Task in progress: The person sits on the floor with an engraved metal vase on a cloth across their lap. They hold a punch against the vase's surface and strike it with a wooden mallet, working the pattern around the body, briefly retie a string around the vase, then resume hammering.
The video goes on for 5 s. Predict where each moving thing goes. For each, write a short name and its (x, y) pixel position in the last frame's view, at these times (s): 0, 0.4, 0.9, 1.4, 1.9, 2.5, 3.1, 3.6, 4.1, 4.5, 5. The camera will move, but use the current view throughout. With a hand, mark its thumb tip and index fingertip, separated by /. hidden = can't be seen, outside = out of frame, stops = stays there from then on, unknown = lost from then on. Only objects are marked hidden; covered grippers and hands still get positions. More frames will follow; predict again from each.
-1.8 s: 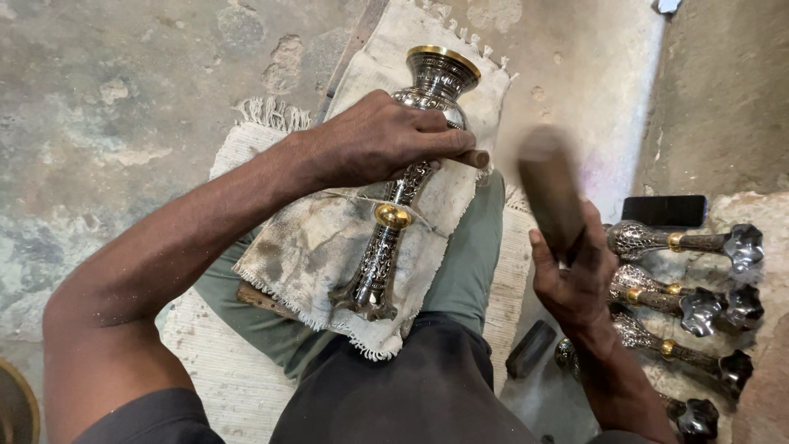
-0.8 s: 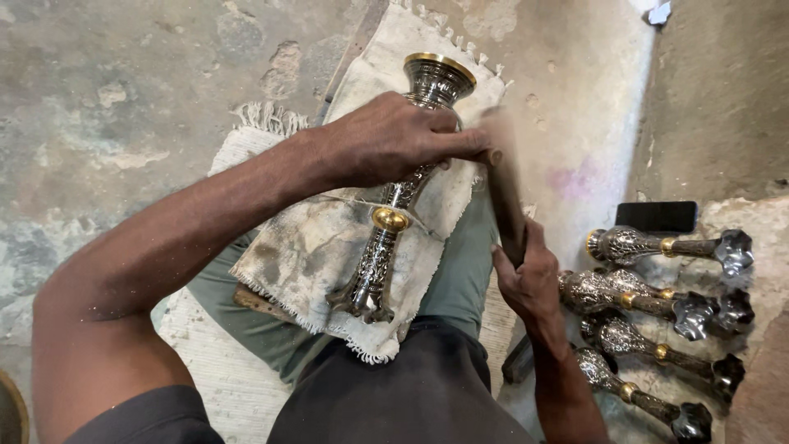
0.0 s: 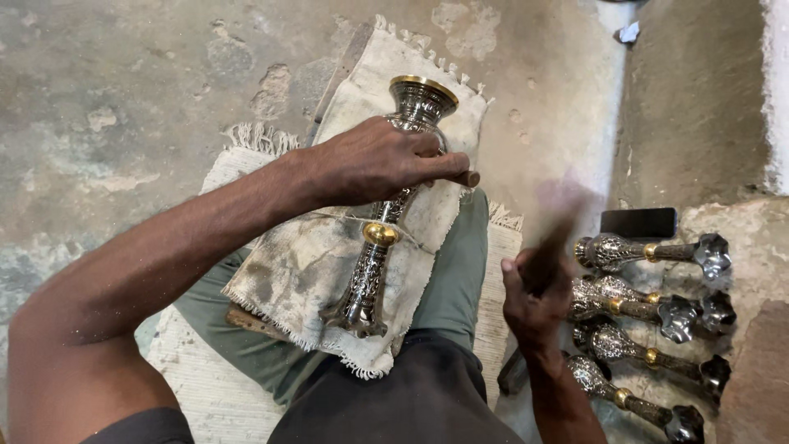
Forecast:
wooden mallet stick: (552, 241) (535, 236) (501, 223) (546, 242) (487, 227) (522, 218) (486, 223) (546, 218) (478, 229) (494, 227) (553, 250)
small engraving punch: (464, 178) (462, 181) (463, 182) (464, 183) (469, 157) (474, 169) (475, 151) (475, 157) (477, 158) (482, 170) (480, 171)
left hand: (431, 171)/(473, 168) (431, 166)/(469, 166) (434, 169)/(467, 165) (431, 163)/(474, 168) (442, 165)/(474, 150) (449, 161)/(481, 155) (449, 148)/(486, 141) (452, 149)/(484, 150) (446, 158)/(472, 150) (460, 154)/(492, 159) (457, 165)/(484, 157)
right hand: (508, 261)/(533, 248) (504, 264)/(532, 247) (503, 269)/(534, 247) (499, 272)/(536, 243) (481, 273)/(507, 239) (506, 272)/(539, 245) (471, 271)/(494, 232) (490, 271)/(525, 236) (475, 273)/(499, 234) (475, 277)/(511, 241) (482, 281)/(523, 250)

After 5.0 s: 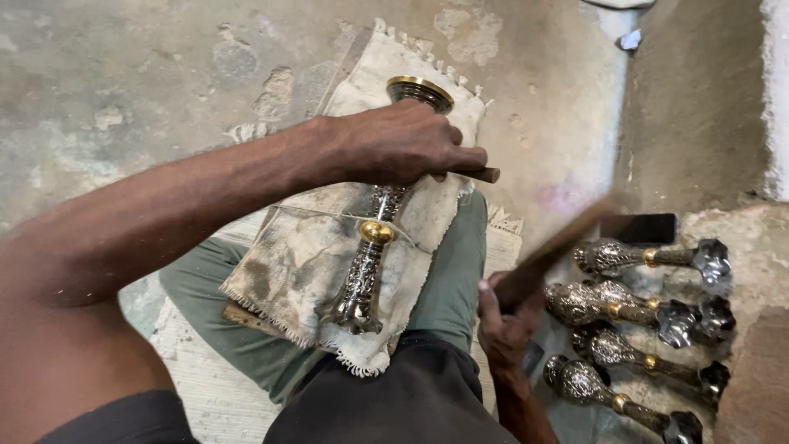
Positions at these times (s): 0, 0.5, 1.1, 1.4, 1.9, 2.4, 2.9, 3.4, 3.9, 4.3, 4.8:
wooden mallet stick: (551, 253) (518, 241) (537, 249) (509, 236) (505, 227) (513, 229) (537, 243) (372, 305) (332, 333) (360, 302) (562, 221)
small engraving punch: (478, 173) (477, 177) (479, 180) (478, 179) (482, 165) (488, 169) (482, 175) (357, 82) (310, 161) (344, 138) (414, 167)
left hand: (455, 167)/(483, 159) (457, 171)/(483, 166) (458, 169)/(484, 167) (457, 169)/(468, 162) (462, 163)/(482, 153) (462, 166)/(482, 154) (461, 164)/(475, 160) (379, 104)/(368, 88) (327, 178)/(319, 165) (358, 164)/(350, 127) (410, 195)/(424, 161)
right hand: (481, 283)/(521, 253) (480, 283)/(517, 257) (481, 286)/(516, 268) (479, 285)/(513, 261) (465, 282)/(493, 245) (474, 281)/(510, 249) (480, 277)/(514, 255) (394, 327)/(406, 296) (381, 333)/(382, 310) (385, 336)/(384, 307) (488, 277)/(511, 236)

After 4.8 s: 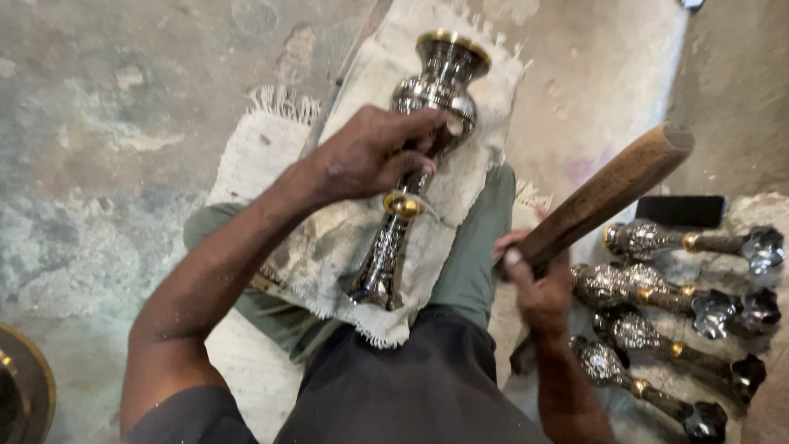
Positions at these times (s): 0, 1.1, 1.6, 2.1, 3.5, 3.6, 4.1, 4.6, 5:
wooden mallet stick: (597, 200) (675, 119) (608, 194) (593, 158) (496, 151) (537, 147) (606, 156) (586, 156) (603, 149)
small engraving punch: (441, 136) (456, 146) (459, 147) (459, 149) (421, 149) (417, 131) (457, 160) stops
left hand: (435, 166)/(453, 130) (449, 176)/(465, 136) (448, 171)/(468, 138) (451, 179)/(477, 133) (428, 162)/(425, 159) (417, 157)/(421, 127) (441, 184)/(466, 142) (433, 188)/(458, 140) (424, 182)/(455, 143)
right hand: (511, 254)/(539, 213) (593, 215)/(626, 179) (581, 219)/(598, 202) (571, 220)/(601, 196) (544, 216)/(567, 166) (542, 216)/(571, 167) (546, 221)/(567, 197) (568, 215)/(579, 176) (575, 211)/(585, 176)

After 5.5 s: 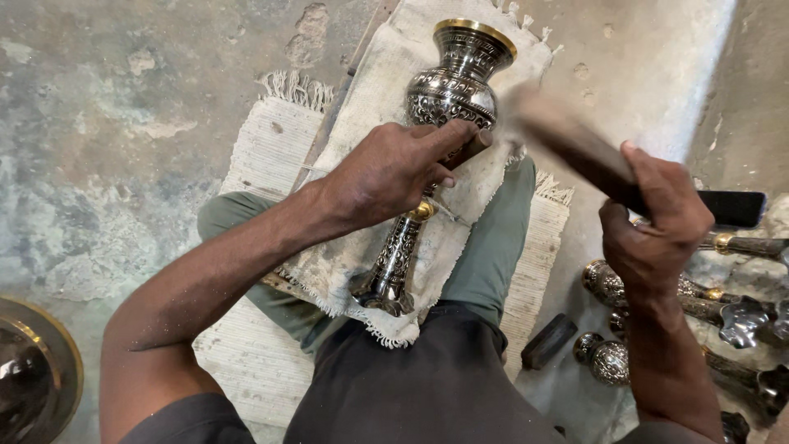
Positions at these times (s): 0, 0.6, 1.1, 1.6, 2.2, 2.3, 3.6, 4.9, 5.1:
wooden mallet stick: (582, 150) (597, 139) (614, 116) (596, 99) (533, 257) (524, 270) hidden (515, 276) (515, 276)
small engraving punch: (469, 150) (465, 144) (458, 138) (453, 133) (391, 180) (394, 178) (365, 288) (330, 234) (322, 234)
engraved metal vase: (430, 183) (430, 183) (430, 183) (430, 183) (430, 183) (430, 183) (408, 213) (730, 262) (726, 261)
left hand: (451, 175)/(469, 140) (456, 177)/(467, 132) (452, 174)/(467, 124) (449, 166)/(459, 114) (392, 202)/(404, 172) (394, 201)/(399, 180) (359, 315)/(372, 285) (336, 252)/(336, 241) (327, 254)/(326, 244)
right hand: (609, 194)/(627, 150) (632, 184)/(650, 135) (652, 152)/(659, 113) (651, 140)/(659, 88) (524, 253)/(524, 265) (513, 264)/(518, 267) (425, 246)/(415, 220) (736, 200)/(732, 207) (710, 216)/(714, 220)

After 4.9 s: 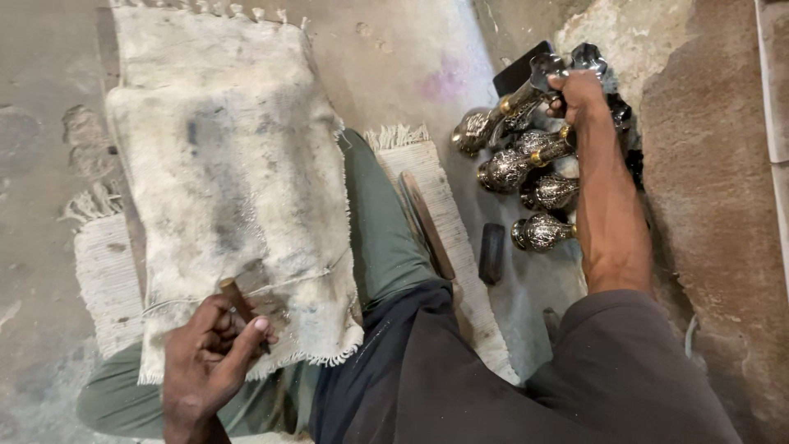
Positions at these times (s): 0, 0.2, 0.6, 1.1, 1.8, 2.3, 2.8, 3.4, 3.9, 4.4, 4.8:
small engraving punch: (242, 308) (234, 314) (225, 321) (233, 322) (266, 296) (299, 312) (320, 343) (252, 216) (163, 424) outside (255, 443)
engraved metal vase: (505, 107) (503, 112) (482, 150) stops
engraved metal vase: (587, 59) (587, 59) (584, 73) (572, 75) (548, 26) outside (246, 196) (244, 210) stops
thin white string: (265, 289) (265, 289) (265, 289) (265, 289) (265, 289) (265, 289) (285, 220) (304, 157) (281, 137) (283, 118) (280, 172)
left hand: (258, 320)/(252, 310) (251, 327)/(245, 320) (244, 333)/(234, 332) (249, 335)/(242, 328) (285, 309)/(276, 299) (315, 323)/(314, 307) (332, 362)/(325, 342) (275, 236)/(274, 211) (180, 406)/(159, 402) outside (242, 423)/(235, 440)
right hand: (535, 61)/(537, 67) (528, 83)/(534, 84) (576, 65)/(611, 35) (553, 78)/(601, 10) outside (422, 88)/(433, 57) (332, 309)/(293, 322) (344, 120)/(322, 115) (304, 13)/(292, 27) (389, 165)/(399, 172) (412, 237)/(410, 198)

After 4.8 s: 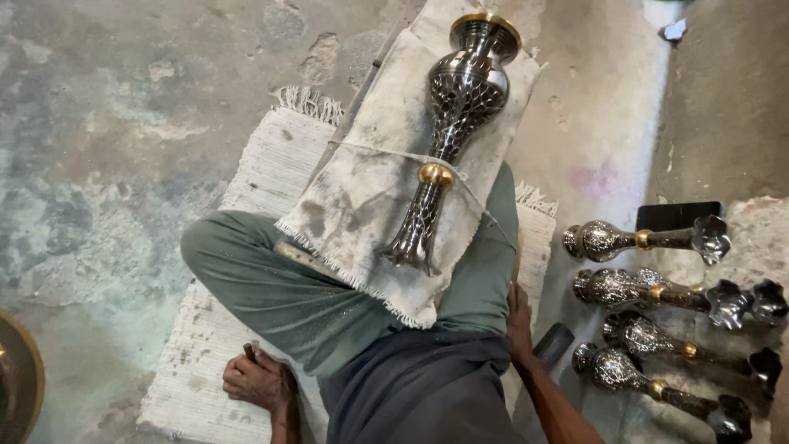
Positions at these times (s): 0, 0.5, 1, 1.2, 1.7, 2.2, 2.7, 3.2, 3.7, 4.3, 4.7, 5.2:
wooden mallet stick: (515, 274) (515, 274) (515, 274) (515, 274) (515, 274) hidden hidden hidden (588, 232) (666, 189) (651, 166) (569, 170)
small engraving punch: (250, 354) (211, 321) (151, 271) (258, 220) (248, 219) (268, 211) (288, 174) (244, 146) (417, 76) (507, 110) (491, 100) (485, 113)
thin white string: (432, 159) (421, 224) (396, 278) (389, 278) (380, 281) (404, 259) (416, 203) (419, 190) (445, 189) stops
left hand: (254, 330)/(239, 339) (244, 330)/(212, 341) (168, 256)/(180, 251) (271, 215)/(277, 214) (267, 203)/(257, 198) (282, 195)/(273, 189) (308, 153)/(296, 162) (269, 113)/(266, 129) (436, 87)/(434, 81) (489, 120)/(513, 100) (474, 122)/(492, 85) (455, 127)/(483, 95)
right hand: (486, 284)/(505, 251) (485, 272)/(510, 246) (493, 263)/(498, 267) (481, 265)/(498, 252) (476, 270)/(492, 244) (479, 265)/(499, 242) (483, 251)/(508, 225) (504, 275)/(510, 262) (588, 271)/(572, 265) (581, 224)/(592, 222) (589, 208)/(608, 204) (572, 204)/(600, 201)

